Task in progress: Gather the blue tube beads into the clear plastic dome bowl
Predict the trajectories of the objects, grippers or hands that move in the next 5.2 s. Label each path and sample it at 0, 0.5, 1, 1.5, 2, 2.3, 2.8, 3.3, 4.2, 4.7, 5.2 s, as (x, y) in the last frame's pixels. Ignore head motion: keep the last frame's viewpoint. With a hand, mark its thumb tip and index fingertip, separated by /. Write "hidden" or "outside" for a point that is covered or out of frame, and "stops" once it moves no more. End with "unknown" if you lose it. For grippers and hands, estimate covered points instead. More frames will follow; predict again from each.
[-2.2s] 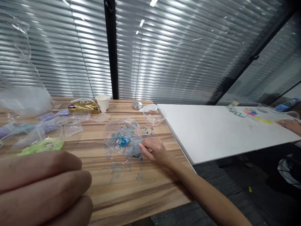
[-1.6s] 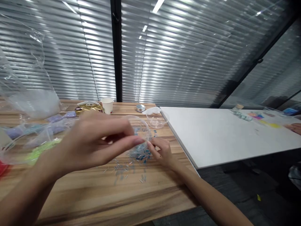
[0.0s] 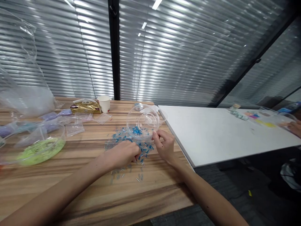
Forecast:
clear plastic dome bowl: (141, 124) (139, 126) (144, 123) (143, 124) (143, 124) (144, 124) (142, 126) (141, 127) (141, 127) (139, 128) (135, 130)
left hand: (131, 157)/(134, 162) (135, 137)/(136, 140) (139, 150)/(142, 153) (136, 157)/(141, 157) (136, 155)/(138, 157) (135, 149)/(139, 151) (139, 142)/(141, 145) (139, 159)/(142, 161) (140, 156)/(142, 159) (134, 134)/(137, 137) (130, 134)/(134, 136)

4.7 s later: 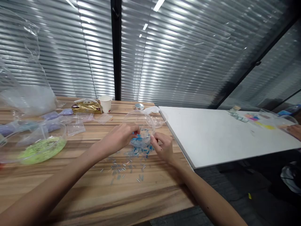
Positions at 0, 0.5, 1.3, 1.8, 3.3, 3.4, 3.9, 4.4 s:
clear plastic dome bowl: (140, 128) (136, 130) (134, 131) (133, 134) (144, 125) (145, 125) (144, 125) (141, 127)
left hand: (134, 134)/(137, 137) (131, 134)/(135, 136) (132, 138)/(135, 141) (135, 139)/(136, 142) (131, 150)/(135, 155) (131, 151)/(135, 156) (127, 153)/(133, 156) (135, 136)/(138, 139)
right hand: (152, 136)/(154, 145) (150, 138)/(154, 148) (150, 140)/(154, 150) (149, 142)/(153, 152) (156, 132)/(157, 143) (156, 132)/(157, 143) (155, 133)/(156, 143) (153, 135)/(155, 144)

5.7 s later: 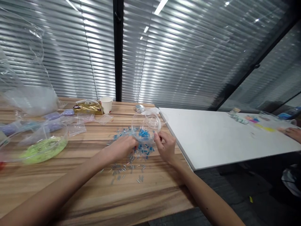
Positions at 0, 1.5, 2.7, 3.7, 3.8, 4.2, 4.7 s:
left hand: (130, 149)/(134, 152) (135, 137)/(137, 141) (141, 149)/(144, 152) (140, 153)/(142, 157) stops

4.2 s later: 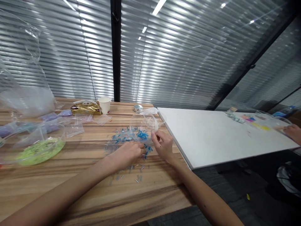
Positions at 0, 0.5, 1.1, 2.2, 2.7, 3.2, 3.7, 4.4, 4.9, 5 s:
left hand: (139, 153)/(140, 158) (139, 154)/(141, 158) (139, 155)/(141, 157) (140, 156)/(143, 156) (142, 155)/(144, 155) stops
right hand: (154, 133)/(156, 143) (153, 133)/(155, 143) (152, 134)/(155, 144) (149, 135)/(153, 144) (148, 136)/(152, 144) (148, 136)/(152, 145) stops

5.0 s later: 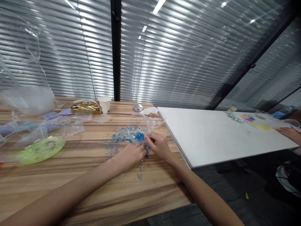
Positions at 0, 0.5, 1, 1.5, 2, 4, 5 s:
left hand: (141, 155)/(145, 152) (141, 155)/(145, 153) (141, 155)/(145, 153) (141, 155)/(146, 153) (142, 155)/(146, 152) (142, 155)/(147, 153) (134, 159)/(142, 160)

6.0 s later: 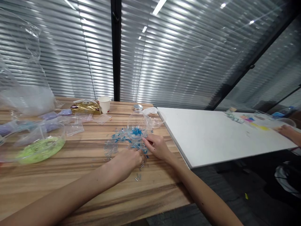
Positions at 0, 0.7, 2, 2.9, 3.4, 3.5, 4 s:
left hand: (132, 158)/(140, 162) (134, 158)/(141, 160) (138, 161)/(143, 160) (140, 165)/(146, 162) stops
right hand: (144, 139)/(147, 147) (143, 139)/(147, 148) (141, 143)/(146, 151) (140, 145)/(146, 152) stops

